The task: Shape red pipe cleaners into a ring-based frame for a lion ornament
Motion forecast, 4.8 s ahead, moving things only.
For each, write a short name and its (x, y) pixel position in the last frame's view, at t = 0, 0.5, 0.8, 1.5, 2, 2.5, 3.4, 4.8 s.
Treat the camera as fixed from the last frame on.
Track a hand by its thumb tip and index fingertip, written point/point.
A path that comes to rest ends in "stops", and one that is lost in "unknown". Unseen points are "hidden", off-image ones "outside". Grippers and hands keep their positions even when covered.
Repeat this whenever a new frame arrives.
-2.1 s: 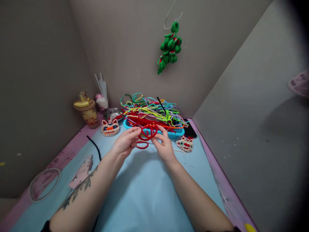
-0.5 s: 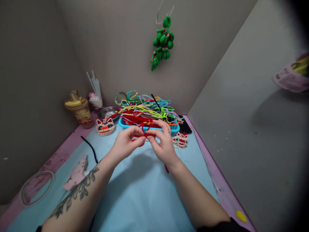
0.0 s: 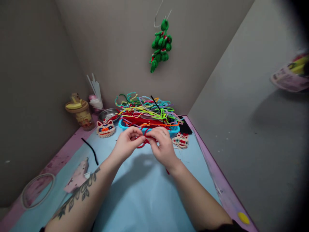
red pipe cleaner ring frame: (146, 135) (146, 134) (145, 134) (145, 138) (145, 139) (146, 140) (149, 136) (145, 128)
left hand: (147, 138)/(142, 136) (147, 141)/(143, 139) (147, 141)/(142, 138) (147, 140)/(136, 136) (147, 140)/(137, 138) (148, 143)/(137, 138) (143, 141)/(143, 143) (138, 128)/(135, 129)
right hand: (150, 138)/(145, 137) (151, 137)/(145, 140) (149, 137)/(146, 139) (149, 139)/(146, 139) (149, 140)/(144, 140) (148, 140)/(145, 141) (151, 139)/(148, 143) (150, 133)/(155, 128)

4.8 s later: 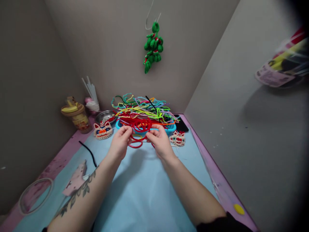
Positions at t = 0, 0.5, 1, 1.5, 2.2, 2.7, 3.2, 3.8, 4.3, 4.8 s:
red pipe cleaner ring frame: (141, 128) (140, 133) (140, 133) (141, 134) (144, 129) (143, 129) (141, 135) (141, 134) (138, 135) (136, 136)
left hand: (134, 128)/(131, 129) (140, 135)/(140, 132) (137, 131)/(138, 133) (136, 131)/(138, 130) (144, 139)/(130, 120) (140, 136)/(140, 126) (137, 132)/(139, 129) (136, 132)/(138, 129) (133, 130)/(134, 131) (131, 128)/(130, 131)
right hand: (146, 133)/(151, 128) (145, 136)/(148, 130) (149, 134)/(151, 130) (152, 130)/(150, 127) (150, 130)/(151, 132) (147, 132)/(152, 137) (147, 135)/(150, 140) (146, 134)/(149, 138) (144, 137)/(147, 141) (141, 139)/(145, 144)

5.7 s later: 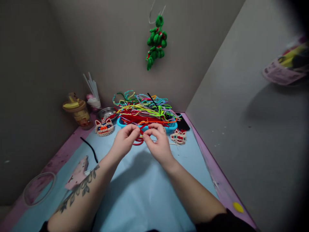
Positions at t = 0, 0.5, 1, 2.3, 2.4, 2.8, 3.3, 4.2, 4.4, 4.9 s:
red pipe cleaner ring frame: (142, 132) (144, 132) (144, 133) (145, 132) (144, 132) (144, 134) (144, 131) (143, 142) (144, 142) (147, 132)
left hand: (140, 129)/(139, 134) (142, 130)/(142, 132) (144, 133)/(141, 135) (144, 134)/(142, 136) (144, 133)/(141, 136) (145, 135)/(143, 139) (145, 137)/(144, 141) (143, 139)/(139, 144) (143, 140)/(140, 145) (146, 139)/(147, 142)

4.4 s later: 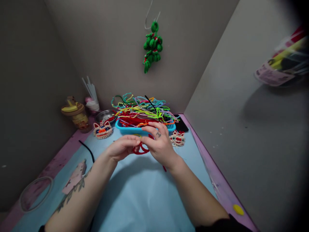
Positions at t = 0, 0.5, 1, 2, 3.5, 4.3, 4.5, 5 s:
red pipe cleaner ring frame: (141, 144) (145, 134) (144, 138) (137, 129) (137, 129) (139, 134) (139, 135) (139, 139)
left hand: (141, 143)/(138, 147) (143, 141)/(144, 145) (144, 139)/(140, 143) (129, 126)/(129, 127) (126, 126)/(122, 124) (136, 131)/(134, 123) (136, 132)/(135, 124) (137, 133)/(135, 126)
right hand: (144, 140)/(139, 141) (146, 139)/(146, 142) (146, 137)/(142, 138) (148, 130)/(148, 126) (150, 132)/(151, 128) (148, 131)/(151, 129) (148, 131)/(151, 129) (149, 139)/(146, 137)

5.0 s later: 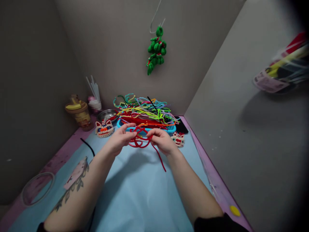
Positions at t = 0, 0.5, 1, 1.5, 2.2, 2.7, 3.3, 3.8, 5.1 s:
red pipe cleaner ring frame: (141, 138) (140, 139) (143, 132) (144, 130) (141, 130) (144, 128) (146, 143) (143, 139) (141, 153)
left hand: (139, 132)/(137, 125) (137, 134)/(137, 125) (136, 134)/(132, 121) (147, 138)/(143, 136) (148, 139)/(142, 136) (132, 124)/(131, 123) (141, 136)/(144, 131) (139, 131)/(140, 125) (146, 146)/(146, 145)
right hand: (150, 139)/(148, 136) (150, 141)/(148, 137) (156, 137)/(157, 134) (152, 133)/(152, 132) (149, 134)/(148, 130) (158, 134)/(159, 132) (155, 145)/(153, 142) (152, 141)/(151, 138) (148, 150)/(147, 145)

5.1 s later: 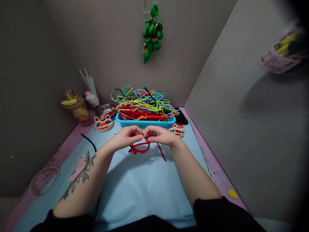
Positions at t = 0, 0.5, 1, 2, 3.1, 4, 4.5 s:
red pipe cleaner ring frame: (140, 145) (140, 130) (142, 134) (137, 131) stops
left hand: (145, 138)/(144, 137) (139, 123)/(137, 125) (143, 129)/(141, 128) (137, 125)/(136, 121) (138, 124)/(137, 122) (142, 128)/(139, 128) (141, 128)/(137, 121)
right hand: (146, 141)/(145, 137) (144, 125)/(146, 124) (147, 124)/(146, 123) (143, 130)/(137, 124) (145, 125)/(145, 123) (143, 128)/(138, 127) (142, 129)/(137, 129)

